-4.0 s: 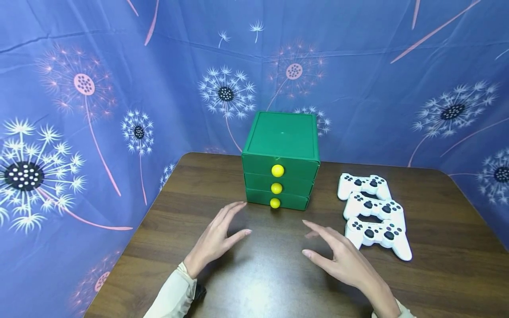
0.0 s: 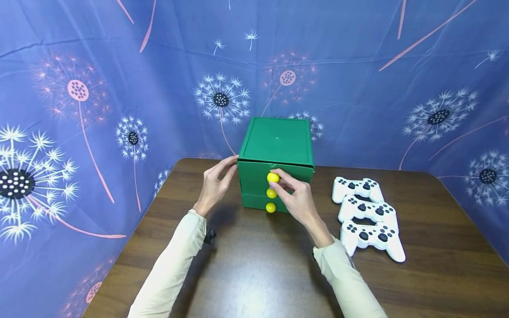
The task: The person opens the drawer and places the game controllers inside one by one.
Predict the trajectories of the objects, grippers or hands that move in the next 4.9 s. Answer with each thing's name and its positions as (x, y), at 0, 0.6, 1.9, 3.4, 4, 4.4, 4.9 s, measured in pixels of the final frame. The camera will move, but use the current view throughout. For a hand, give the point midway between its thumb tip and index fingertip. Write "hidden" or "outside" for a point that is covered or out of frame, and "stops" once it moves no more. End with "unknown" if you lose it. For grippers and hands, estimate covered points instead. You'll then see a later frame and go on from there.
green drawer with yellow knob: (274, 174) (274, 180) (273, 196) (273, 203) (273, 204) (273, 207) (272, 211)
right hand: (275, 180) (274, 187) (273, 205) (272, 213) (273, 215) (273, 218) (273, 222)

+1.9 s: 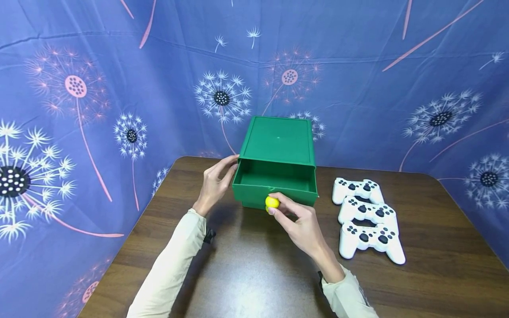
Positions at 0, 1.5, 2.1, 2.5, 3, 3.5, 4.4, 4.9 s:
green drawer with yellow knob: (274, 197) (274, 203) (274, 205) (274, 208) (273, 212) stops
right hand: (274, 206) (273, 214) (274, 216) (274, 220) (274, 223) (274, 224) (309, 232) (336, 238)

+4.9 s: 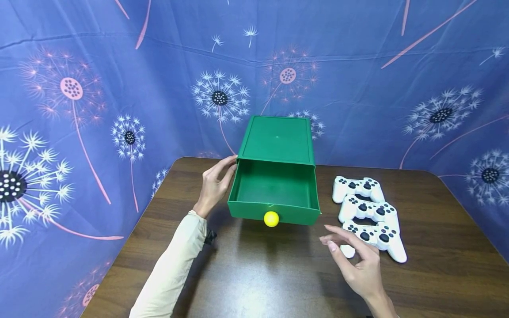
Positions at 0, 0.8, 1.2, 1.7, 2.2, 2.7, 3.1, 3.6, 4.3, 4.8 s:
right hand: (336, 237) (357, 223) (367, 217) (376, 213) (381, 209) (383, 206) (385, 201) (387, 195) (386, 193) (386, 190)

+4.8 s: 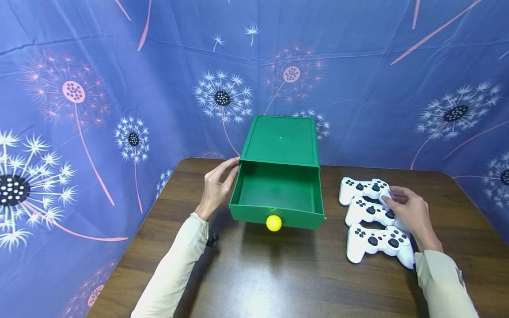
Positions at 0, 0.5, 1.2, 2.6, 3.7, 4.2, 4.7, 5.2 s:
white game controller: (366, 189) (366, 189) (366, 189) (366, 189) (367, 186) (370, 184) (378, 181) (377, 184)
right hand: (395, 192) (395, 192) (395, 194) (394, 195) (397, 193) (400, 190) (409, 189) (409, 193)

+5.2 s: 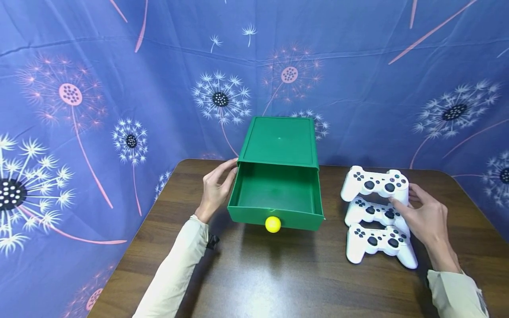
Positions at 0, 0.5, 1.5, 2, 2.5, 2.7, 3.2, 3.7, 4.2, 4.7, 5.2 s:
white game controller: (376, 184) (374, 184) (361, 179) (336, 180) (315, 180) (309, 182) (297, 183) (291, 186) (285, 188) (281, 189) (281, 190)
right hand: (408, 193) (407, 195) (395, 191) (371, 188) (351, 187) (347, 187) (336, 188) (326, 190) (318, 190) (315, 191) (313, 193)

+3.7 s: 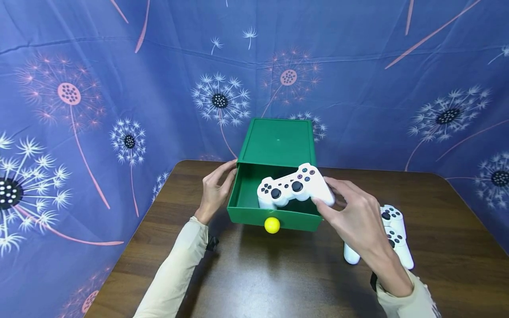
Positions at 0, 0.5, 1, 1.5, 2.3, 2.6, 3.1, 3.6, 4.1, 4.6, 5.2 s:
white game controller: (292, 186) (286, 188) (283, 189) (283, 191) (276, 193) stops
right hand: (326, 191) (317, 191) (314, 192) (313, 193) (314, 196) (315, 201) (293, 229) (275, 233) (274, 230) (274, 225) (275, 221)

